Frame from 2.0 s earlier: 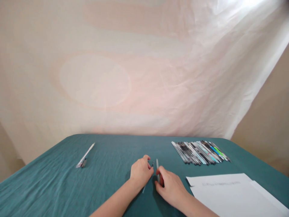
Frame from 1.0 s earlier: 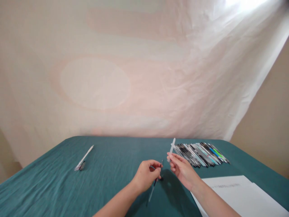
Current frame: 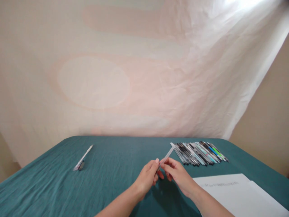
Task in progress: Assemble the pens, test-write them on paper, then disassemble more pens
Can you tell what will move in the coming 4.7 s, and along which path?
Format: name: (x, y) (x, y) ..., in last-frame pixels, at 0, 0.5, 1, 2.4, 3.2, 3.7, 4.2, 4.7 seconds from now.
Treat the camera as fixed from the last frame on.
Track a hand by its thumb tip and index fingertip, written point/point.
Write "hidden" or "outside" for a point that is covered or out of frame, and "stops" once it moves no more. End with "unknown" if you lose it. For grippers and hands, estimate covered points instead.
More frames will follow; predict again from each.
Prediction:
translucent gray pen barrel: (168, 155) (148, 150) (147, 152) (149, 160) (147, 164) stops
thin pen refill: (157, 170) (147, 178) hidden (162, 165) hidden hidden hidden hidden
left hand: (158, 160)/(163, 169) (148, 155)/(151, 157) (148, 158)/(152, 159) (156, 163)/(158, 162) (158, 166)/(158, 163) stops
right hand: (163, 164)/(161, 166) (153, 188)/(153, 174) (154, 184)/(155, 184) (170, 161)/(165, 165) (164, 164)/(161, 163) (165, 166)/(161, 162) (164, 166)/(160, 163) (164, 166)/(161, 165)

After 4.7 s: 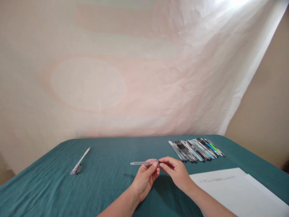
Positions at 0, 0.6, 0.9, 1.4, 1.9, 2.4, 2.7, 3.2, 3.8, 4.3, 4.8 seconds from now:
translucent gray pen barrel: (145, 163) (145, 164) (146, 164) (147, 163) (147, 162) (148, 161) (147, 162) (148, 162) (147, 162) (147, 162) (166, 176)
small black pen end plug: (160, 163) (160, 164) (161, 166) (161, 165) (161, 165) (161, 167) (161, 166) (160, 166) (161, 166) (160, 166) (173, 188)
left hand: (156, 164)/(156, 162) (157, 165)/(157, 163) (159, 167)/(159, 165) (159, 166)/(160, 165) (158, 165)/(159, 165) (159, 166)/(160, 165) (159, 165)/(159, 164) (158, 165)/(159, 165) (158, 166)/(159, 165) (158, 166)/(159, 165) (170, 180)/(173, 189)
right hand: (162, 164)/(159, 163) (163, 164)/(159, 165) (163, 164)/(163, 171) (162, 165)/(163, 171) (163, 165)/(164, 168) (163, 164)/(164, 173) (163, 165)/(164, 170) (162, 166)/(162, 171) (162, 165)/(162, 175) (162, 164)/(162, 174) (160, 175)/(155, 164)

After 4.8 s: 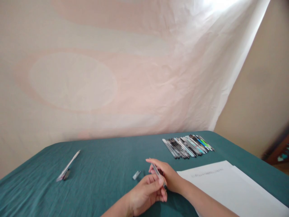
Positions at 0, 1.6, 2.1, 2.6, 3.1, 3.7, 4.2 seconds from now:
translucent gray pen barrel: (158, 175) hidden (243, 163) stops
small black pen end plug: (166, 187) hidden (262, 161) (261, 160) stops
left hand: (163, 180)/(165, 188) (160, 180)/(155, 168) (156, 178)/(155, 167) (155, 176)/(154, 167) (154, 177)/(153, 169) (154, 178)/(153, 170) (156, 174)/(154, 171)

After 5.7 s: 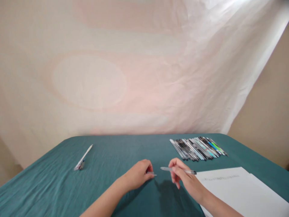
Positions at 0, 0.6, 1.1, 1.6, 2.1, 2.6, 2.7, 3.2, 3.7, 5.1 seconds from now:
translucent gray pen barrel: (178, 171) (179, 172) (177, 172) (176, 176) (172, 168) (175, 148) (175, 148) (175, 150) (175, 151) hidden
small black pen end plug: (195, 173) (196, 171) (193, 170) (192, 174) (188, 168) hidden hidden hidden (180, 161) hidden
clear pen cap: (152, 175) (158, 173) (161, 174) (162, 179) (158, 167) (171, 143) (171, 141) (171, 141) (171, 142) hidden
bunch of black and gray pens: (186, 149) (186, 149) (186, 149) (186, 149) (186, 149) (186, 149) (186, 149) (186, 149) (186, 149) (181, 147)
left hand: (153, 176)/(152, 174) (160, 176)/(160, 174) (162, 178)/(162, 176) (162, 182)/(161, 181) (158, 168)/(156, 166) (154, 165)/(154, 163) (155, 165)/(155, 164) (157, 168)/(156, 171) (158, 170)/(153, 176) (158, 172)/(153, 178)
right hand: (175, 169)/(172, 172) (176, 169)/(177, 173) (173, 169)/(175, 176) (171, 174)/(174, 181) (177, 165)/(174, 168) (178, 153)/(175, 151) (177, 153)/(174, 151) (177, 157)/(174, 157) (193, 147)/(194, 143) (177, 150)/(186, 139)

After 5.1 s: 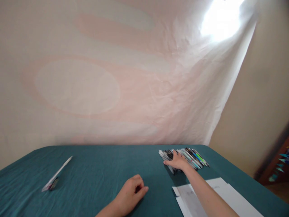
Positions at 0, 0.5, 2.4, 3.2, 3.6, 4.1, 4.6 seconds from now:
bunch of black and gray pens: (170, 159) (171, 155) (61, 175) (63, 171) (65, 174) (67, 169) (69, 171)
left hand: (147, 188)/(142, 194) (147, 188)/(142, 195) (69, 172)/(69, 168) (83, 162)/(71, 160) (85, 164)/(80, 156) (90, 159)/(84, 151) (119, 170)/(120, 162)
right hand: (166, 162)/(175, 151) (174, 163)/(172, 153) (136, 197)/(131, 191) (135, 199)/(130, 194) (136, 200)/(130, 194) (175, 159)/(185, 148) (185, 156)/(194, 152)

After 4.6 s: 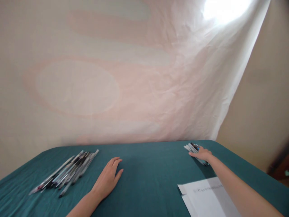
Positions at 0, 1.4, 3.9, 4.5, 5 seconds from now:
bunch of mixed colored pens: (196, 151) (108, 175) (70, 170) (67, 173) (67, 173)
clear pen with black end: hidden hidden hidden (67, 181) (152, 175)
left hand: (122, 170)/(123, 162) (123, 166)/(127, 171) (72, 172)/(72, 173) (78, 167)/(78, 165) (150, 167)/(149, 165)
right hand: (191, 153)/(200, 148) (115, 193)/(113, 171) unknown

